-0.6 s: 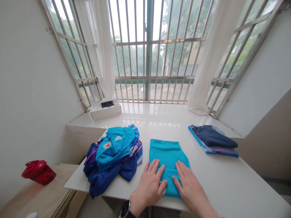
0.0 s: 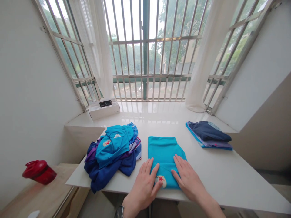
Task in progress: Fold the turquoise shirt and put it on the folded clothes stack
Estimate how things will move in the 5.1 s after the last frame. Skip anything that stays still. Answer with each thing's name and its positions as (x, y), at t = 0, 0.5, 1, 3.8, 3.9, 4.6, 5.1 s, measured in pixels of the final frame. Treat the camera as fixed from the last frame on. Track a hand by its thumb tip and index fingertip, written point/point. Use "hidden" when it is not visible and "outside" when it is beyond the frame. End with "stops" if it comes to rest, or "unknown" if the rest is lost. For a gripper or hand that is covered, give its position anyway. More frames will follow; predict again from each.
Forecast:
turquoise shirt: (165, 161) (173, 157) (164, 152) (165, 164) stops
left hand: (161, 181)/(160, 164) (186, 210)/(182, 179) (161, 179)/(158, 162) (158, 182)/(160, 180) (159, 179)/(160, 179) (157, 169)/(156, 174) (157, 169)/(156, 175)
right hand: (171, 170)/(173, 157) (180, 164)/(183, 156) (174, 163)/(172, 151) unknown

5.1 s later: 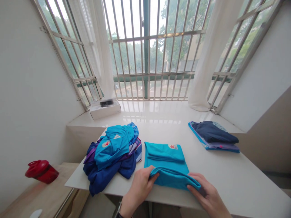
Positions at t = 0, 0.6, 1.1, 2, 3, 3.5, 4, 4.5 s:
turquoise shirt: (167, 166) (168, 168) (168, 167) (166, 164) (166, 162) (166, 161) stops
left hand: (158, 173)/(156, 179) (157, 174)/(156, 181) (157, 176)/(157, 181) (153, 165)/(149, 172) (151, 159)/(148, 166) (151, 159)/(148, 165) (151, 159)/(148, 165) (165, 160)/(164, 153)
right hand: (189, 186)/(186, 180) (191, 187)/(190, 188) (191, 185)/(189, 187) (184, 170)/(189, 179) (184, 164)/(190, 176) (184, 163)/(190, 172) (167, 165)/(167, 152) (168, 162)/(167, 153)

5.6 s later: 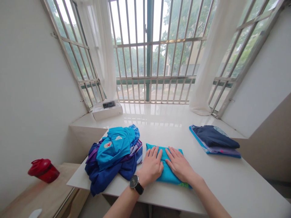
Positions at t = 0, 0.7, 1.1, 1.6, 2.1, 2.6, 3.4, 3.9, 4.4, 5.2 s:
turquoise shirt: (166, 163) (172, 165) (169, 164) (167, 167) (168, 153) (168, 151) (166, 151) stops
left hand: (164, 163)/(164, 152) (165, 158)/(169, 151) (170, 191)/(172, 178) (160, 171)/(157, 161) (160, 154)/(164, 147) (158, 149)/(156, 145) (155, 147)/(153, 140) (153, 146)/(154, 140) (150, 146)/(154, 142) (150, 146)/(153, 145)
right hand: (165, 161)/(165, 151) (172, 164)/(174, 154) (184, 166)/(183, 158) (170, 197)/(167, 187) (170, 140)/(172, 140) (174, 141)/(177, 145) (173, 141)/(175, 141) (174, 141)/(176, 144) stops

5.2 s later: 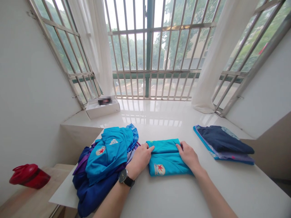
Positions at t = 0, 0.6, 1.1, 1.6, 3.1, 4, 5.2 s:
right hand: (178, 144)/(179, 148) (178, 144)/(179, 148) (178, 145)/(179, 148) (178, 145)/(178, 147) (172, 147)/(172, 149) (173, 147)/(172, 150) (163, 149)/(161, 142)

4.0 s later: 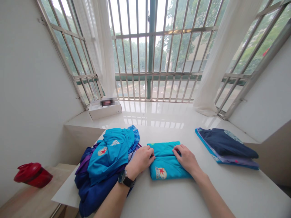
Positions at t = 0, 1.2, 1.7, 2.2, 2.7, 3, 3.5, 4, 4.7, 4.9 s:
turquoise shirt: (167, 160) (169, 160) (168, 160) (167, 161) (167, 162) (167, 161) (167, 162) (167, 162) (168, 167) (168, 166)
left hand: (154, 157)/(153, 157) (164, 158)/(163, 148) (165, 162)/(163, 150) stops
right hand: (174, 149)/(174, 152) (164, 151)/(162, 144) (167, 151)/(168, 143) (167, 152)/(169, 144) unknown

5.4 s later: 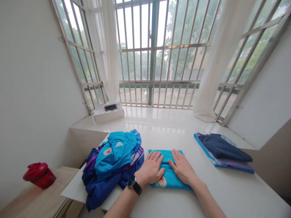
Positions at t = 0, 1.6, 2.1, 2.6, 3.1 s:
turquoise shirt: (168, 168) (185, 207) (184, 210) outside (209, 184)
left hand: (165, 170)/(165, 157) outside outside outside (198, 158)/(206, 164)

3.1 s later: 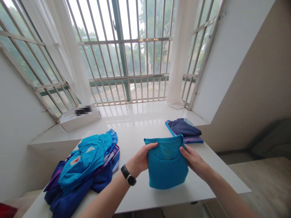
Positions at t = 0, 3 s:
turquoise shirt: (167, 162) (181, 129)
left hand: (158, 144)/(166, 147) (187, 139)/(179, 128)

